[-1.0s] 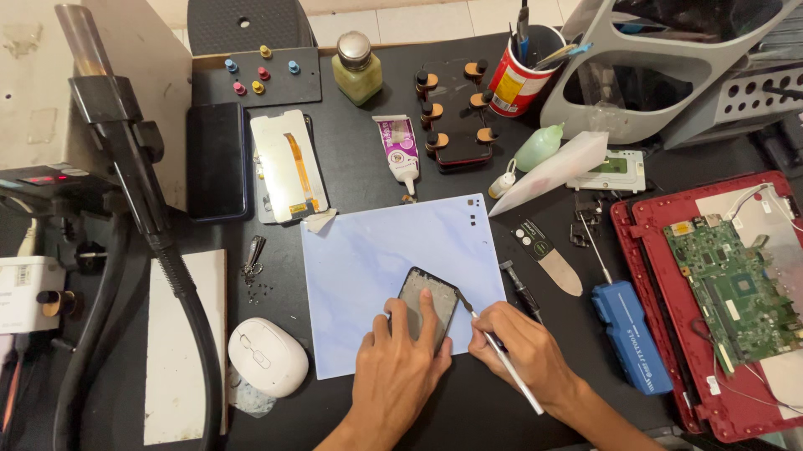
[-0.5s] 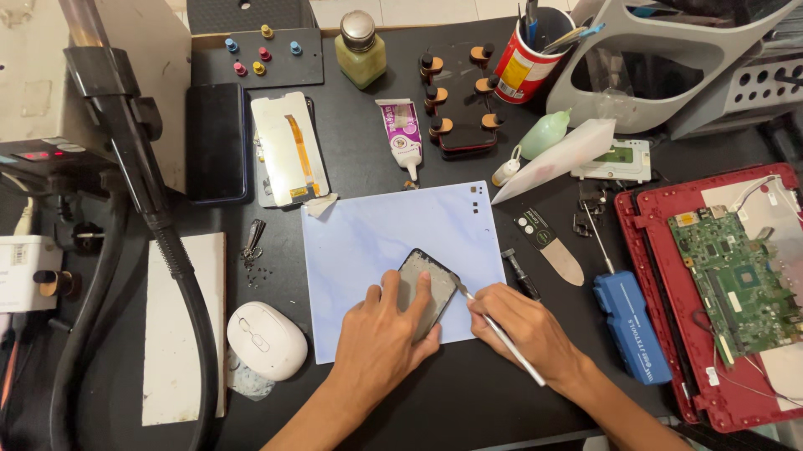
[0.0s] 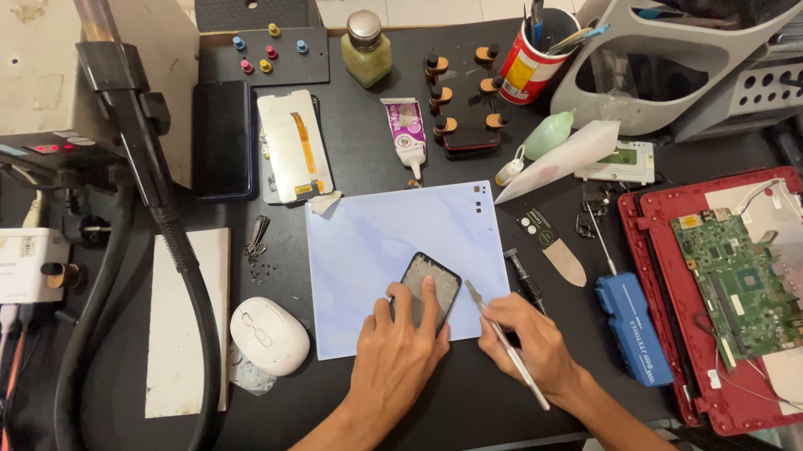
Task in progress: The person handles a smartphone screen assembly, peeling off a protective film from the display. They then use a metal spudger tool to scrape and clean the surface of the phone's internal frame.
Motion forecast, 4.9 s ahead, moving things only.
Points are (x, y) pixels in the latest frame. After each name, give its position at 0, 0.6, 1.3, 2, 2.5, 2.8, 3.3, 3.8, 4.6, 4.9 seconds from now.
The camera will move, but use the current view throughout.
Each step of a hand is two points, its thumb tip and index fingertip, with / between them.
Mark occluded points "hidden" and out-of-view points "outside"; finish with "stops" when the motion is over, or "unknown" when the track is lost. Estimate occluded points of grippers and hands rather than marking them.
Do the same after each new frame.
black smartphone frame with grey metal plate: (419, 297) (420, 299) (424, 304) (415, 302) stops
left hand: (442, 327)/(424, 279) (446, 330)/(423, 281) (444, 326)/(422, 285) (434, 333)/(419, 284) (433, 338)/(419, 285) (436, 340)/(419, 288) (438, 343)/(420, 292) (439, 342)/(420, 292) (431, 342)/(420, 289) (431, 344)/(419, 287)
right hand: (483, 325)/(490, 309) (473, 318)/(482, 311) (471, 320)/(480, 313) (474, 322)/(477, 311) (476, 326)/(481, 316) (474, 330)/(480, 320) (474, 332)/(480, 325) (473, 333)/(480, 326) (476, 321)/(480, 309) (480, 318)/(488, 306)

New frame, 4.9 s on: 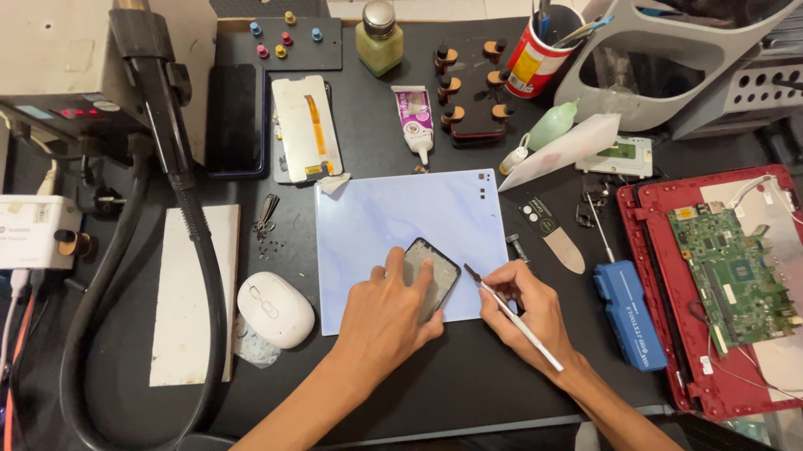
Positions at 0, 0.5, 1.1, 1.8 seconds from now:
left hand: (435, 318)/(425, 263) (418, 301)/(417, 261) (421, 311)/(421, 265) (425, 314)/(420, 261)

